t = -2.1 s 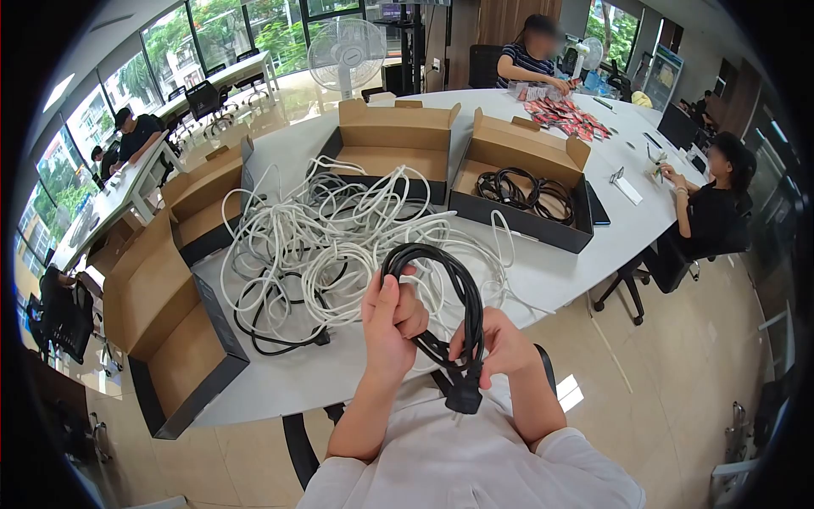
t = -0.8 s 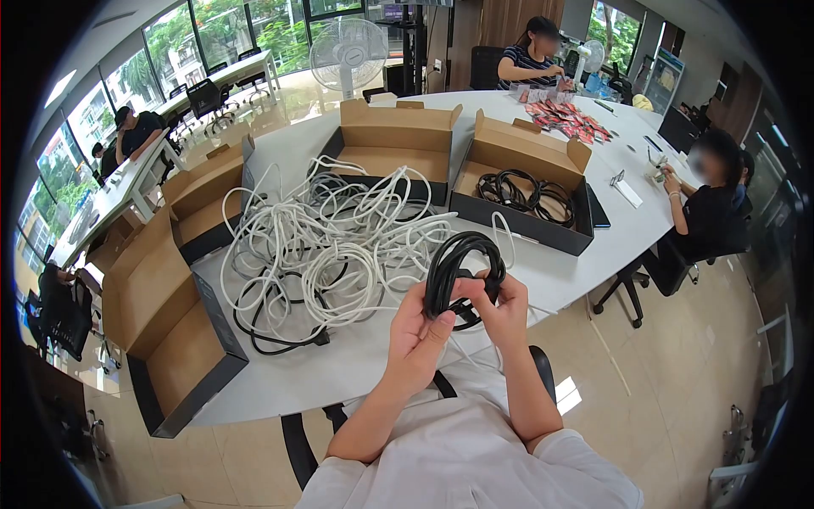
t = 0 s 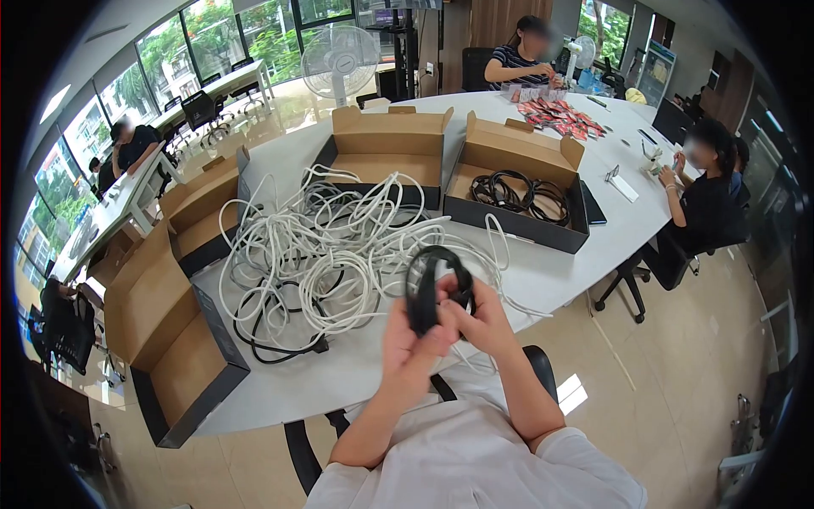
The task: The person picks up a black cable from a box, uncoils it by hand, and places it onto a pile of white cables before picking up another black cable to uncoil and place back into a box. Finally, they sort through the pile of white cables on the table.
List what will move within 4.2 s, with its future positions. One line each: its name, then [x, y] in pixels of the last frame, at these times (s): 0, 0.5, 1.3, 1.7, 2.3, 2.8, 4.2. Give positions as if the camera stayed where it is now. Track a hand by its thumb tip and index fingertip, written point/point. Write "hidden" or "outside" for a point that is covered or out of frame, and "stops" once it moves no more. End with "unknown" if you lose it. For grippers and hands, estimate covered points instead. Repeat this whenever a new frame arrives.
coiled black power cable: [438, 290] [369, 302] [457, 250] [474, 219] [413, 166] stops
left hand: [443, 328]/[434, 292] [336, 321]/[345, 282] [384, 293]/[384, 269] [389, 292]/[397, 276] [386, 288]/[393, 276] [386, 311]/[393, 294] [262, 359]/[252, 358]
right hand: [447, 304]/[442, 287] [430, 348]/[405, 307] [483, 249]/[488, 202] [475, 202]/[468, 165] [409, 173]/[403, 156] [415, 159]/[412, 134] [463, 374]/[424, 341]

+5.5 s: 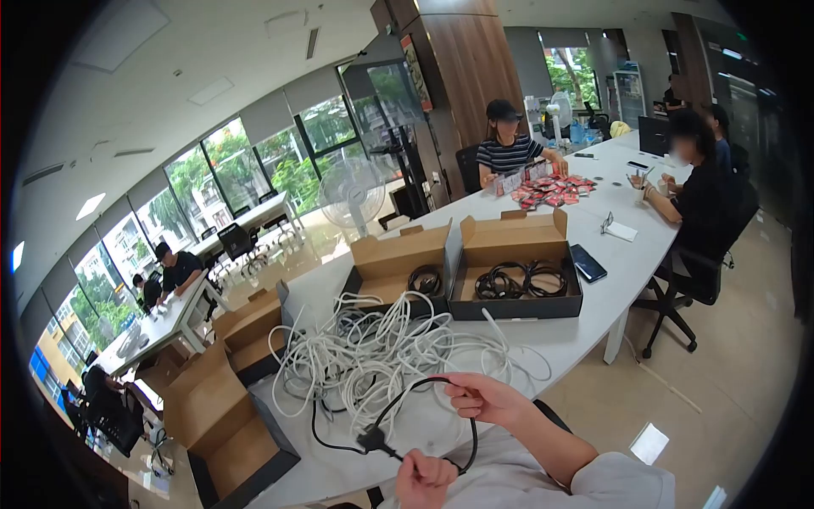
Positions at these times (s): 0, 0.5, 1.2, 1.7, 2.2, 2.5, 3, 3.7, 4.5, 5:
long black power cable: [420, 401] [423, 449] [373, 457] [390, 461] [288, 472] [281, 485] [399, 434] [412, 417] [353, 424] [333, 455]
loose white cable: [490, 363] [490, 363] [445, 423] [426, 412] [458, 372] [460, 360] [491, 343] stops
left hand: [392, 470]/[420, 466] [376, 445]/[389, 427] [386, 453]/[402, 468] [427, 464]/[438, 474] [275, 488]/[297, 494] [254, 492]/[275, 505] [443, 459]/[448, 465] [449, 449]/[454, 454] [297, 423]/[319, 401] [305, 447]/[317, 454]
right hand: [453, 379]/[437, 379] [493, 453]/[452, 438] [411, 469]/[380, 443] [378, 410]/[360, 419] [402, 365]/[397, 367] [423, 323]/[426, 318] [399, 427]/[366, 387] [329, 377]/[343, 386] [317, 386]/[336, 401] [341, 418]/[333, 404]

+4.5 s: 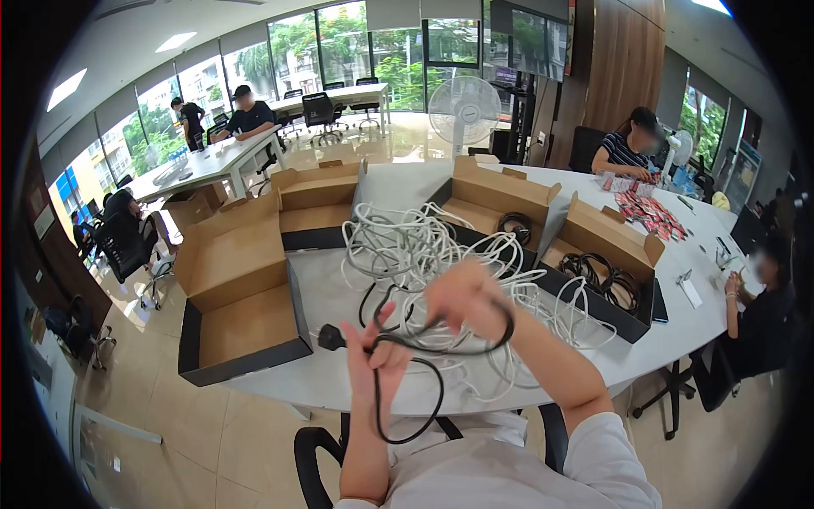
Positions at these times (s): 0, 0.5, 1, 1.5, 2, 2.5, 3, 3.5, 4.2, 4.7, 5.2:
long black power cable: [413, 350] [380, 375] [374, 408] [361, 364] [412, 350] [420, 341] [418, 331] [441, 339] [384, 324] [450, 350] [471, 323]
left hand: [349, 324]/[390, 308] [360, 363]/[366, 373] [359, 450]/[362, 445] [332, 418]/[333, 417] [353, 373]/[359, 377] [441, 368]/[427, 348] [441, 372]/[427, 361] [462, 382]/[457, 365] [342, 325]/[340, 305] [417, 388]/[417, 345] [421, 374]/[422, 320]
right hand: [432, 299]/[436, 324] [416, 341]/[414, 322] [411, 320]/[412, 304] [410, 257]/[409, 243] [497, 214]/[502, 198] [451, 323]/[449, 291] [405, 338]/[403, 299] [408, 321]/[424, 311] [432, 246]/[430, 241] [480, 254]/[482, 249] [536, 211]/[529, 224]

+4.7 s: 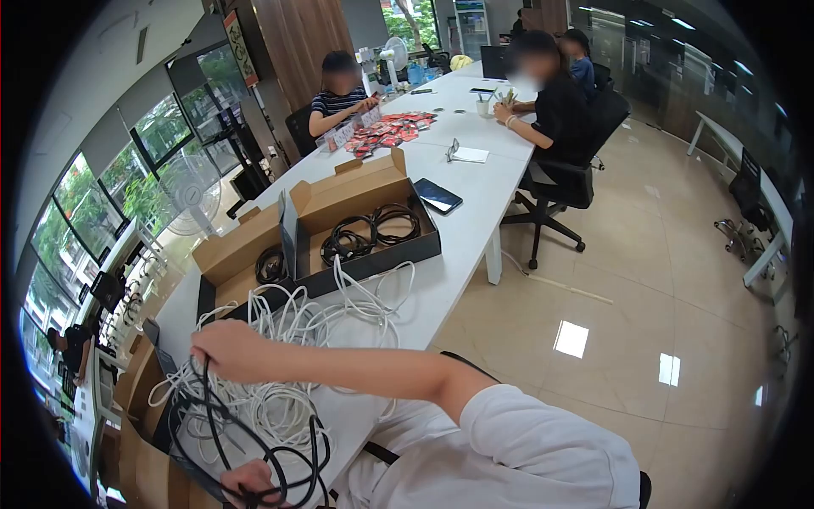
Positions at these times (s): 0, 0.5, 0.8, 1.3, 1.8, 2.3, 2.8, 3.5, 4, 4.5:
long black power cable: [254, 445] [248, 414] [232, 442] [211, 435] [239, 440] [304, 465] [255, 485] [321, 419] [348, 415] [360, 407]
left hand: [259, 492]/[229, 465] [250, 482]/[223, 441] [228, 497]/[208, 464] [222, 494]/[207, 466] [174, 475]/[180, 439] outside [169, 496]/[167, 467] [304, 454]/[321, 420] [434, 462]/[406, 437] [354, 474]/[332, 443]
right hand: [209, 357]/[206, 353] [218, 278]/[225, 291] [242, 279]/[250, 292] [196, 230]/[198, 251] [251, 304]/[247, 294] [288, 277]/[277, 265] [274, 445]/[244, 425] [279, 362]/[271, 363] [328, 350]/[320, 344] [410, 382]/[409, 381]

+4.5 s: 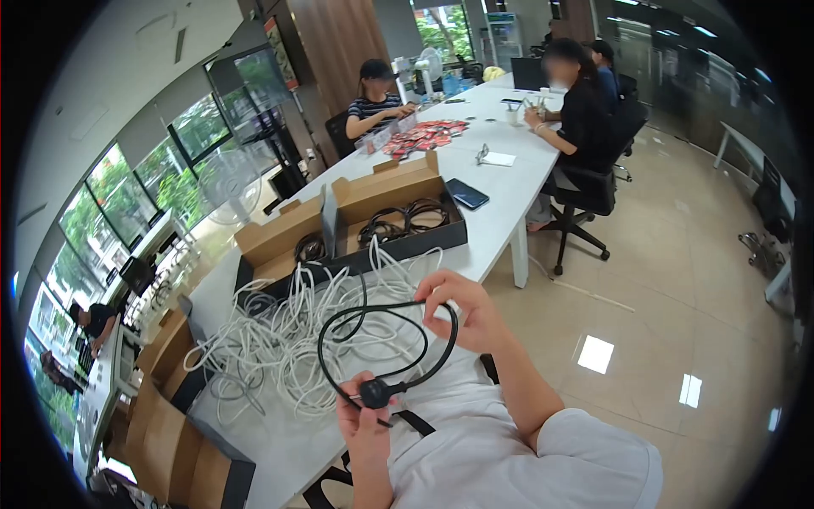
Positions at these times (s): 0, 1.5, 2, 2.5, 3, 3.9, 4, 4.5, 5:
long black power cable: [384, 344] [352, 349] [354, 368] [351, 349] [310, 388] [303, 375] [300, 377] [292, 366] [295, 343]
left hand: [370, 411]/[353, 384] [347, 392]/[333, 352] [370, 420]/[333, 396] [352, 411]/[323, 385] [276, 409]/[282, 400] [269, 395]/[284, 399] [260, 400]/[275, 403] [247, 393]/[261, 395] [259, 365]/[274, 379]
right hand: [430, 323]/[429, 319] [357, 396]/[351, 400] [359, 414]/[354, 411] [348, 402]/[345, 401] [320, 379]/[299, 375] [309, 371]/[294, 354] [317, 387]/[294, 358] [325, 382]/[305, 354] [325, 329]/[315, 329]

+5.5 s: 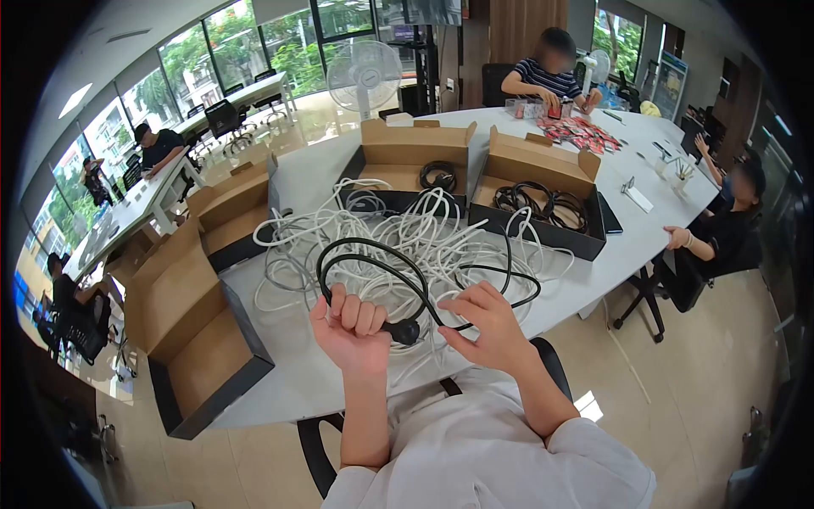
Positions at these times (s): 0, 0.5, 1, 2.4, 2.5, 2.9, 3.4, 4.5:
long black power cable: [388, 286] [399, 289] [426, 307] [431, 359] [425, 360] [422, 372] [462, 374] [573, 285]
left hand: [319, 296]/[335, 317] [330, 305]/[352, 328] [372, 302]/[382, 332] [443, 301]/[495, 305] [435, 306]/[480, 312] [429, 310]/[446, 349] [494, 347]/[490, 301] [533, 258]/[529, 268]
right hand: [448, 327]/[448, 305] [465, 294]/[455, 303] [460, 339]/[436, 323] [403, 438]/[418, 423] [407, 436]/[418, 427] [468, 361]/[485, 329] [495, 363]/[488, 356] [603, 274]/[606, 278]

